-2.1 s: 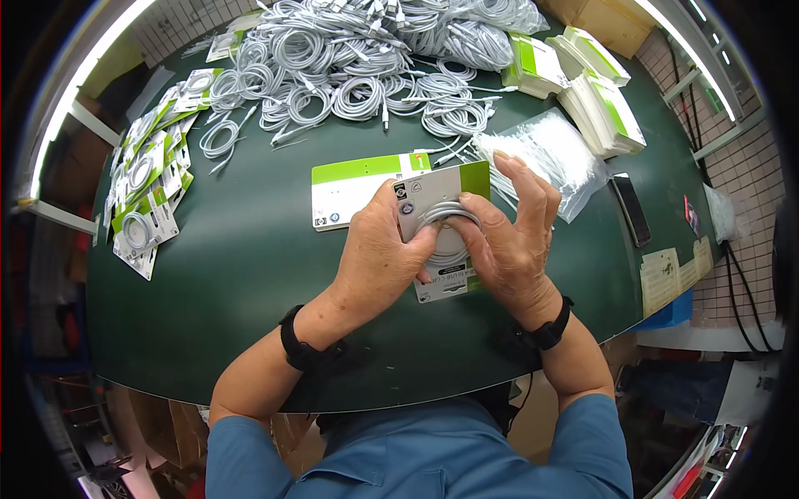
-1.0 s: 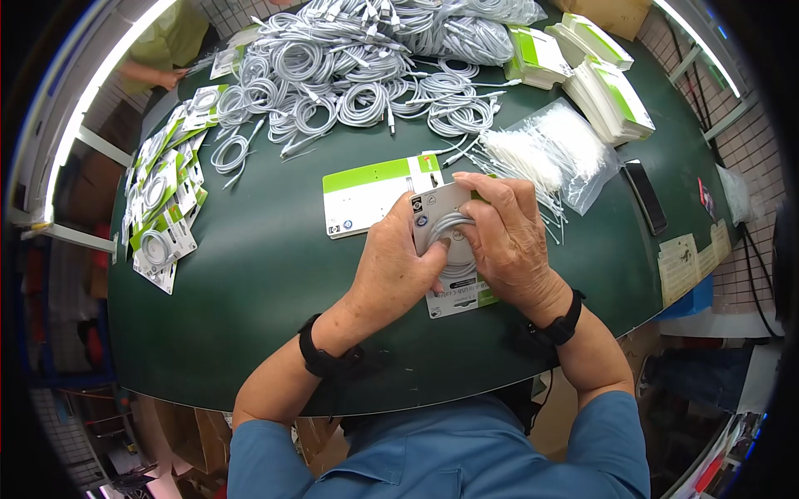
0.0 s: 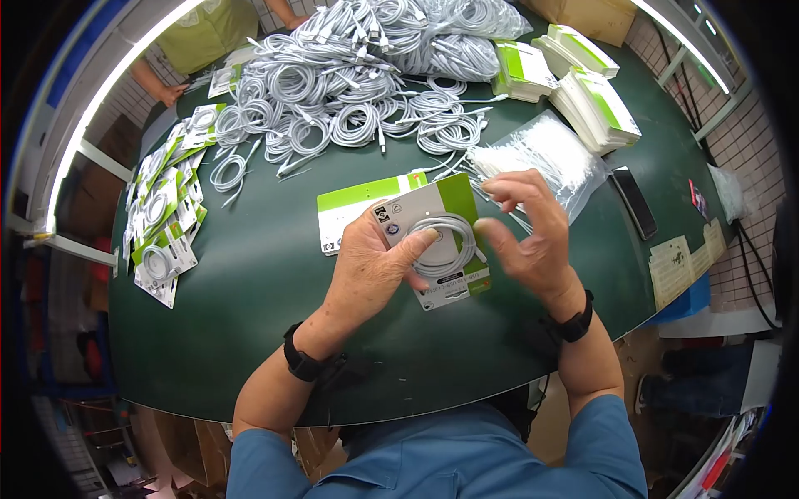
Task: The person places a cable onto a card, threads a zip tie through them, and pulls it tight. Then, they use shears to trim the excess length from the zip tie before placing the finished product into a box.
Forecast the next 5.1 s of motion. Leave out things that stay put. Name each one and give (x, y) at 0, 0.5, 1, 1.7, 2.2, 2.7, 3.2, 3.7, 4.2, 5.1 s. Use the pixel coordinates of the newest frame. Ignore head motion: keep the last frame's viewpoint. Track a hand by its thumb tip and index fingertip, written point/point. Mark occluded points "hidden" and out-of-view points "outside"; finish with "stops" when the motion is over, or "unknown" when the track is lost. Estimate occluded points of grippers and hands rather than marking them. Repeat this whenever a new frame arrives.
green and white packaging card: (436, 242) (375, 183) (363, 168) (384, 188) (388, 186) (405, 193) (404, 193) (411, 196) (411, 203) (411, 203)
coiled white cable: (441, 245) (386, 196) (380, 176) hidden hidden hidden hidden hidden hidden hidden
white zip tie: hidden hidden hidden hidden (474, 191) (488, 166) (484, 191) (486, 181) (506, 227) (489, 253)
left hand: (431, 230)/(428, 210) (362, 191)/(352, 167) (347, 185)/(359, 165) (395, 209)/(389, 178) (391, 208)/(387, 177) (401, 216)/(403, 190) (418, 228)/(413, 205) (425, 234)/(419, 210) (432, 248)/(414, 230) (431, 245)/(407, 237)
right hand: (482, 217)/(490, 191) (513, 216)/(520, 212) (510, 208)/(519, 206) (474, 206)/(483, 202) (485, 205)/(485, 202) (492, 193)/(480, 182) (485, 210)/(481, 202) (498, 196)/(493, 191) (523, 237)/(522, 225) (490, 265)/(494, 252)

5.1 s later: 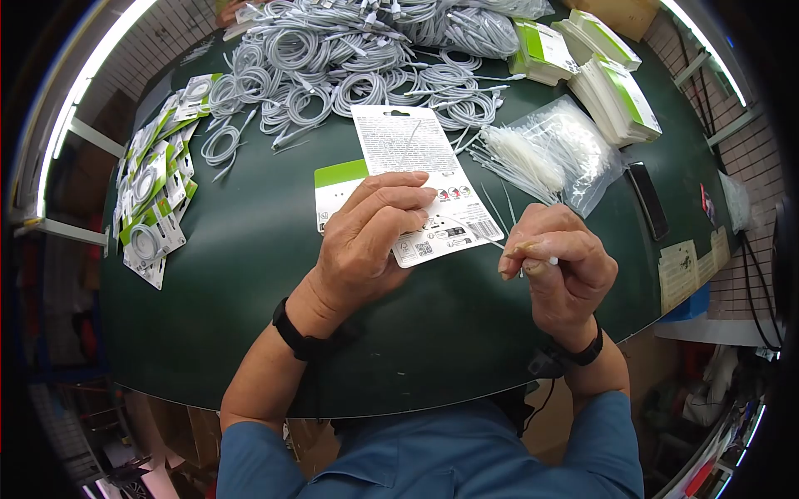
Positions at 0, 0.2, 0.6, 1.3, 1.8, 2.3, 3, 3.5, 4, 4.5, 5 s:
green and white packaging card: (422, 183) (423, 184) (428, 187) (436, 242) (453, 266) (429, 250) (435, 236) (431, 221) (431, 222) (443, 235) (445, 246)
coiled white cable: hidden hidden hidden hidden (453, 282) (430, 249) (438, 239) (440, 223) (441, 222) (447, 235) (452, 246)
white zip tie: (514, 251) (508, 250) (488, 238) (500, 245) (472, 179) (428, 238) (447, 223) (446, 245) (446, 240) (456, 235) (470, 191)
left hand: (442, 232)/(417, 223) (441, 235)/(416, 224) (447, 246)/(426, 232) (452, 275)/(446, 272) (430, 228)/(439, 216) (397, 187)/(414, 185) (437, 217)/(437, 193) (419, 200)/(423, 171) (422, 201)/(424, 171) (437, 219)/(438, 182) (443, 224)/(444, 193)
right hand: (514, 264)/(521, 250) (508, 264)/(515, 247) (491, 251)/(500, 239) (480, 266)/(471, 256) (486, 186)/(467, 174) (452, 253)/(436, 245) (457, 228)/(461, 225) (450, 262)/(458, 264) (448, 265)/(461, 269) (457, 243)/(479, 235) (471, 203)/(467, 185)

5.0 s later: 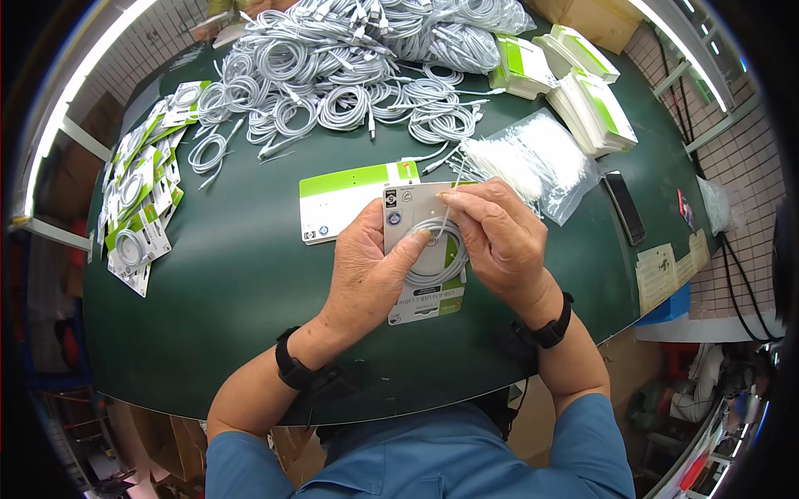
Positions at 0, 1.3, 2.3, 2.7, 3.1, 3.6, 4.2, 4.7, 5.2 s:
green and white packaging card: (427, 252) (426, 247) (430, 249) (432, 261) (449, 261) (456, 264) (446, 281) (417, 251) (415, 244)
coiled white cable: (433, 252) (427, 248) (434, 257) (441, 267) (456, 270) (462, 276) (448, 290) (425, 256) (419, 244)
white zip tie: (451, 200) (431, 221) (437, 229) (447, 238) (449, 251) (459, 258) (443, 228) (422, 226) (416, 213)
left hand: (424, 231)/(426, 202) (422, 229)/(420, 201) (428, 238)/(426, 210) (436, 246)/(434, 217) (442, 257)/(441, 215) (450, 268)/(447, 227) (452, 278)/(439, 245) (424, 228)/(406, 204) (417, 222)/(402, 189)
right hand: (451, 211)/(448, 194) (448, 241)/(436, 230) (447, 237)/(445, 227) (457, 240)/(454, 227) (465, 197)/(450, 207) (464, 225)/(460, 229) (443, 217)/(454, 219) (472, 180)/(469, 169) (433, 224)/(445, 203)

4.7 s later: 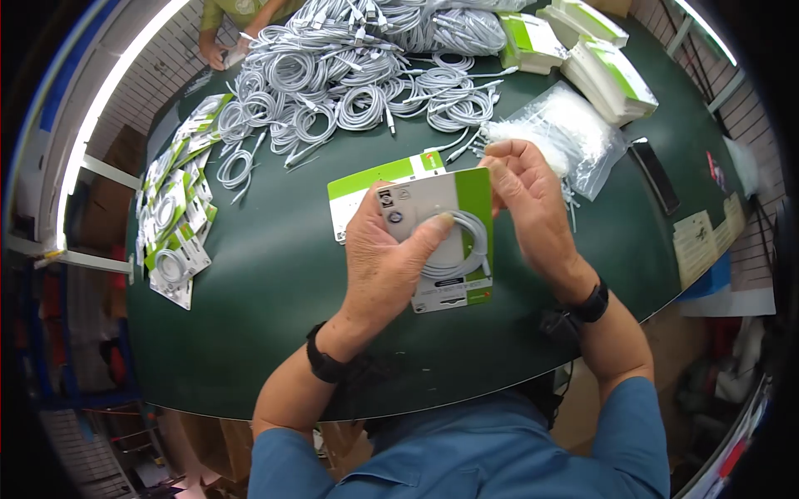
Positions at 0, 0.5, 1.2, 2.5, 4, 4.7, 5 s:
green and white packaging card: (442, 240) (439, 233) (439, 241) (450, 214) (452, 209) (456, 201) (455, 200)
coiled white cable: (451, 245) (443, 233) (445, 237) (452, 209) (451, 204) (457, 192) (459, 191)
white zip tie: (444, 215) (436, 203) (441, 207) (438, 178) (443, 174) (452, 165) (453, 165)
left hand: (446, 216)/(426, 194) (438, 211)/(421, 180) (440, 218)/(418, 194) (445, 253)/(455, 234) (470, 237)/(457, 234) (468, 233)/(466, 220) (468, 233)/(467, 219)
right hand: (489, 163)/(486, 153) (456, 212)/(463, 189) (457, 211)/(459, 198) (468, 190)/(457, 198) (467, 188)/(462, 200) (474, 180)/(471, 194) (473, 178)/(470, 189)

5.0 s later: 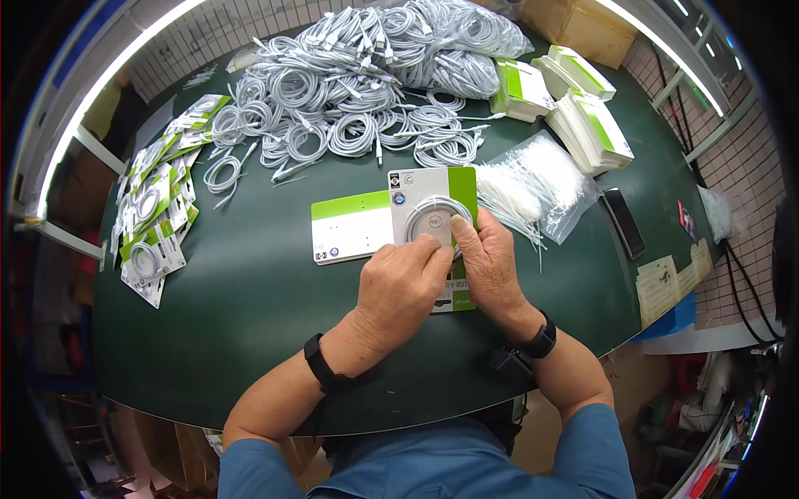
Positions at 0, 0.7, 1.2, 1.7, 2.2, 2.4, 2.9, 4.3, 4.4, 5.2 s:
green and white packaging card: (434, 235) (428, 231) (432, 243) (428, 243) (435, 244) (399, 225) (179, 177) (147, 193) stops
coiled white cable: (438, 227) (435, 229) (436, 237) (432, 237) (436, 238) (398, 216) (165, 178) (145, 191) stops
white zip tie: (436, 202) (436, 198) (431, 209) (426, 208) (429, 212) (374, 193) hidden hidden hidden hidden
stack of green and white cards: (357, 226) (357, 226) (357, 226) (357, 226) (357, 226) (357, 226) (357, 226) (357, 226) (357, 226) (429, 248)
left hand: (442, 266)/(444, 254) (422, 234)/(425, 230) (415, 246)/(419, 242) (410, 237)/(415, 229) (413, 240)/(419, 233) (366, 224)/(372, 217) (139, 205)/(144, 202) (300, 280)/(285, 236) (318, 276)/(305, 214) (397, 292)/(401, 227)
right hand: (453, 216)/(448, 226) (457, 218)/(460, 201) (452, 221)/(454, 207) (468, 208)/(450, 223) (469, 210)/(463, 224) (483, 198)/(470, 202) (455, 220)/(448, 226) (502, 273)/(497, 263) (507, 263)/(502, 252) (509, 251)/(509, 237)

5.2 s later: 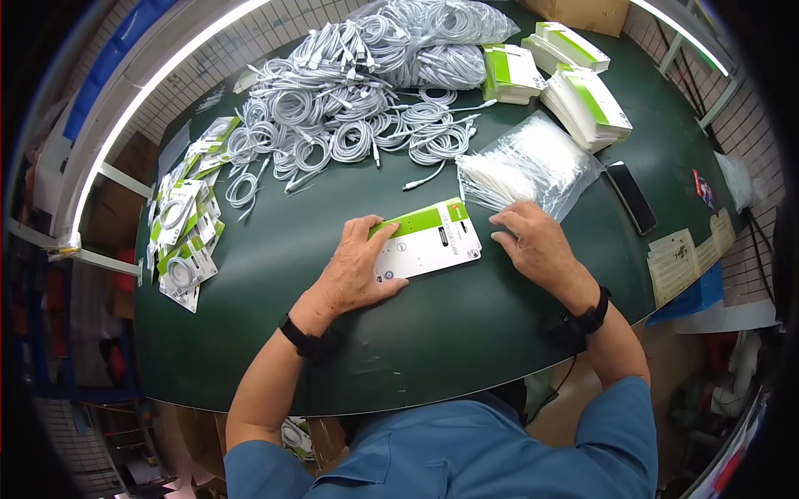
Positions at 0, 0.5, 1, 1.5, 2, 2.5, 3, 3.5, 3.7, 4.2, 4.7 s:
stack of green and white cards: (424, 240) (450, 206) (459, 193) (446, 192) stops
blue tray of zip tie offcuts: (112, 60) (112, 60) (112, 60) (112, 60) (112, 60) (91, 90) (108, 53) (88, 199) (194, 278) (288, 301) (294, 283)
red-handled shears: hidden hidden hidden (155, 4) (155, 4) (149, 19) (142, 45) (135, 92) (227, 276) (300, 316) (302, 300)
left hand: (398, 282)/(396, 223) (429, 244)/(424, 190) (440, 232)/(429, 180) (403, 252)/(380, 193) (335, 275)/(324, 241) (309, 270)/(304, 251) (309, 269)/(305, 251) (175, 263)/(185, 249) (163, 316)/(174, 293) (211, 338)/(200, 315) (223, 331)/(202, 310)
right hand: (499, 236)/(498, 223) (517, 218)/(514, 205) (520, 195)/(520, 191) (512, 203)/(510, 190) unknown

